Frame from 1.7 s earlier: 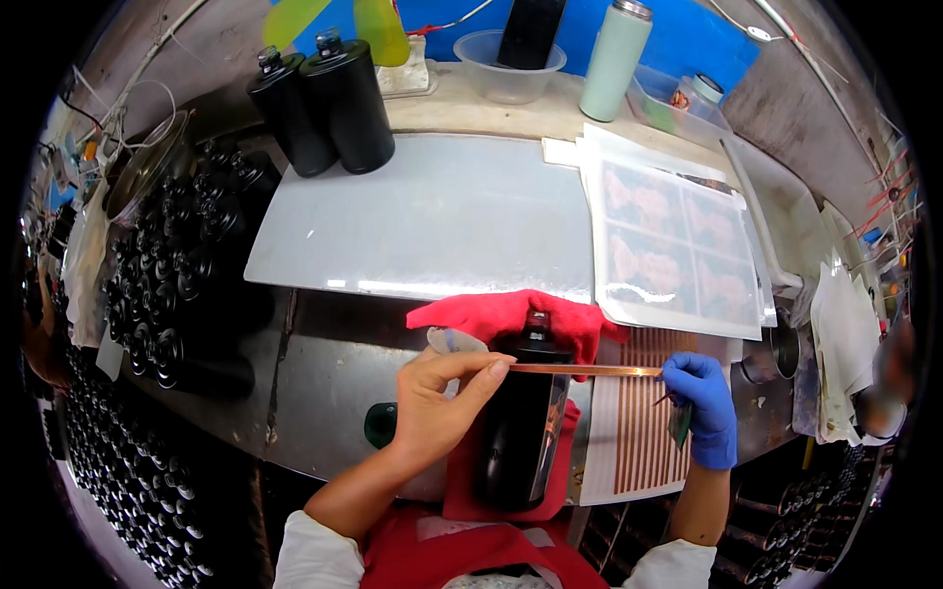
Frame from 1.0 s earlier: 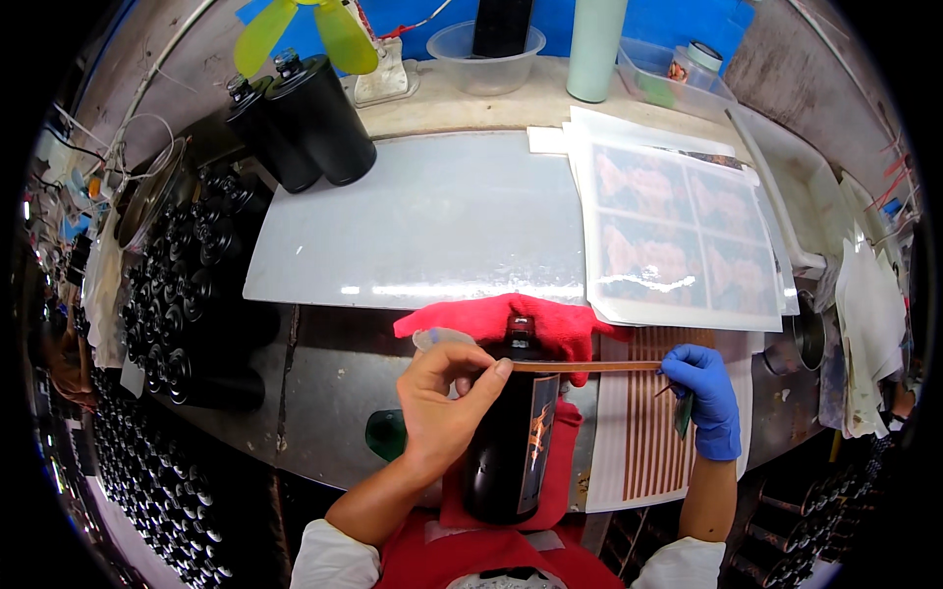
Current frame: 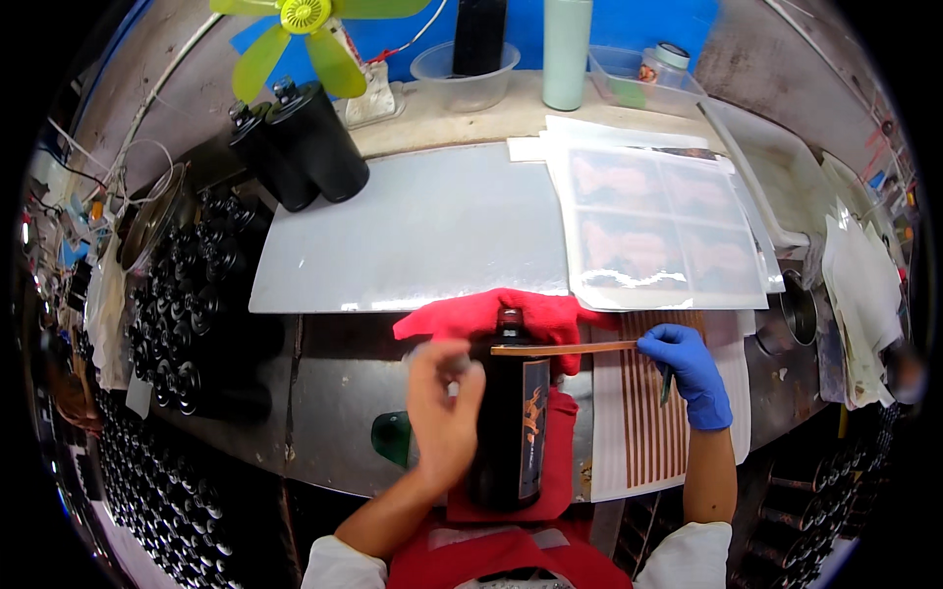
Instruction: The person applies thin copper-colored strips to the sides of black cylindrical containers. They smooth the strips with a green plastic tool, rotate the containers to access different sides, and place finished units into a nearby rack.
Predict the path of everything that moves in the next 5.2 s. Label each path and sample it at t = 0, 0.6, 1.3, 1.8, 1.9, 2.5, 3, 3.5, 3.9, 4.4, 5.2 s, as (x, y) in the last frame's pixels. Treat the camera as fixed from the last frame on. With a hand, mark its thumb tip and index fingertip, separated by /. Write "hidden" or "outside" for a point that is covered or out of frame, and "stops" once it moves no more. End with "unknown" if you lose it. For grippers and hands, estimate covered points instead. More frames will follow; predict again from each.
black labeled bottle: (511, 420) (498, 419) (507, 415) (504, 411) (504, 409) (505, 419) (508, 418) (510, 417) (510, 416) (508, 416) (500, 397)
thin copper strip: (566, 349) (538, 355) (520, 356) (503, 356) (503, 356) (510, 356) (525, 355) (521, 356) (519, 356) (517, 355) (505, 348)
green plastic squeegee: (666, 387) (654, 397) (614, 407) (579, 414) (578, 414) (616, 410) (626, 422) (626, 420) (622, 418) (623, 418) (601, 369)
left hand: (491, 384)/(470, 353) (508, 518)/(468, 443) (529, 517)/(540, 466) (537, 522)/(528, 462) (536, 513)/(533, 455) (476, 470)/(436, 397) (513, 347)/(469, 284) (501, 341)/(466, 282) (501, 342)/(463, 281) (495, 347)/(451, 278) (558, 507)/(522, 423)
right hand: (642, 343)/(642, 349) (623, 354)/(623, 357) (577, 356)/(578, 357) (542, 352)/(546, 355) (542, 353)/(546, 356) (590, 347)/(591, 358) (604, 370)/(598, 383) (606, 373)/(599, 384) (601, 371)/(595, 383) (602, 370)/(596, 382) (609, 356)/(617, 319)

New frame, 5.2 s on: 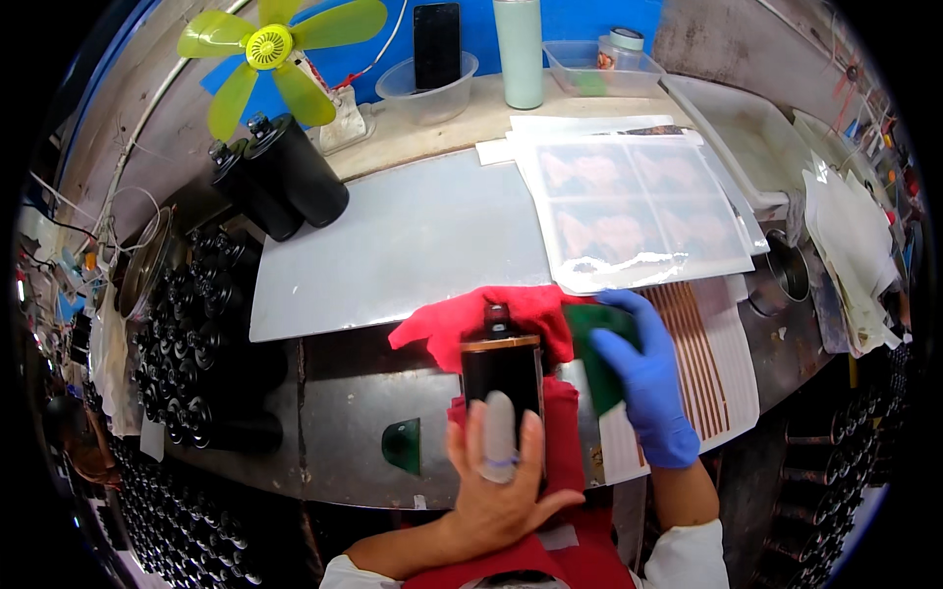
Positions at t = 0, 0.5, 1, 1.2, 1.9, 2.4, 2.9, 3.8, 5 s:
black labeled bottle: (502, 390) (507, 410) (506, 411) (503, 404) (504, 410) (504, 410) (537, 426) (505, 409) (509, 405)
thin copper strip: (501, 343) (506, 342) (505, 341) (496, 341) (500, 343) (502, 342) (522, 341) (501, 331) (505, 325)
thin copper strip: hidden hidden hidden hidden hidden hidden hidden (670, 453) (585, 476)
green plastic squeegee: (597, 350) (575, 365) (572, 365) (554, 345) (559, 359) (574, 372) (720, 472) (705, 511) (697, 486)
left hand: (574, 492)/(526, 412) (521, 508)/(455, 417) (520, 513)/(455, 420) (543, 513)/(521, 443) (530, 501)/(479, 423) (516, 522)/(457, 409) (575, 450)/(548, 341) (530, 492)/(478, 419) (493, 492)/(482, 493)
right hand: (603, 337)/(606, 300) (576, 349)/(585, 318) (577, 348)/(585, 319) (556, 338)/(565, 302) (558, 346)/(566, 317) (578, 360)/(582, 334) (740, 428)/(731, 441) (698, 468)/(701, 467) (685, 445)/(683, 449)

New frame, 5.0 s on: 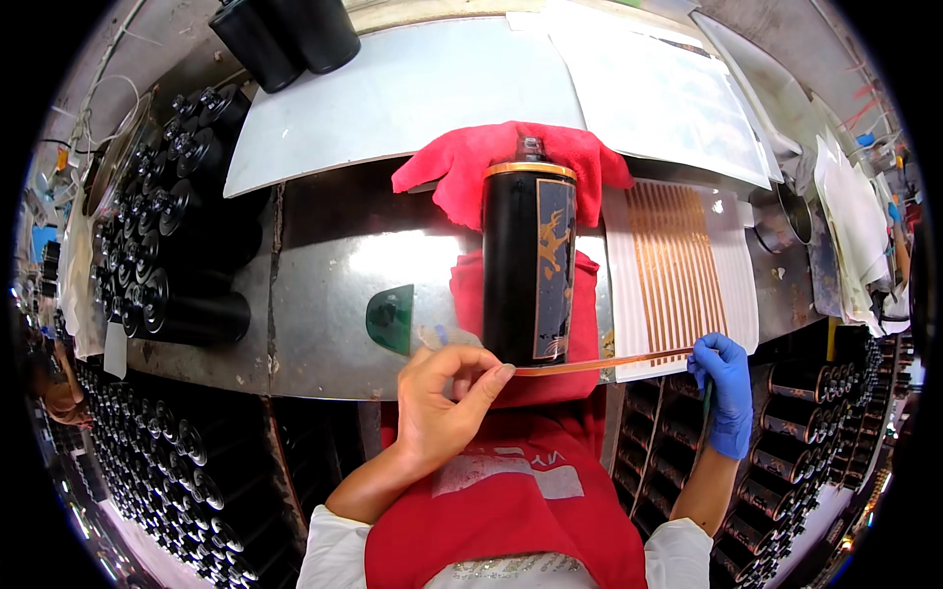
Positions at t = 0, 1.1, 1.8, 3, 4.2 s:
black labeled bottle: (529, 259) (529, 259) (510, 264) (527, 258) (527, 256)
thin copper strip: (601, 364) (601, 361) (548, 372) (558, 369) (531, 377)
green plastic squeegee: (707, 396) (704, 387) (650, 402) (641, 396) (592, 424)
left hand: (503, 371)/(490, 372) (513, 367)/(488, 348) (513, 390)/(461, 290) (542, 380)/(533, 285) (545, 376)/(523, 271)
right hand: (696, 349)/(693, 353) (691, 343)/(688, 349) (631, 356)/(631, 356) (618, 349)/(618, 348) (563, 373)/(562, 370)

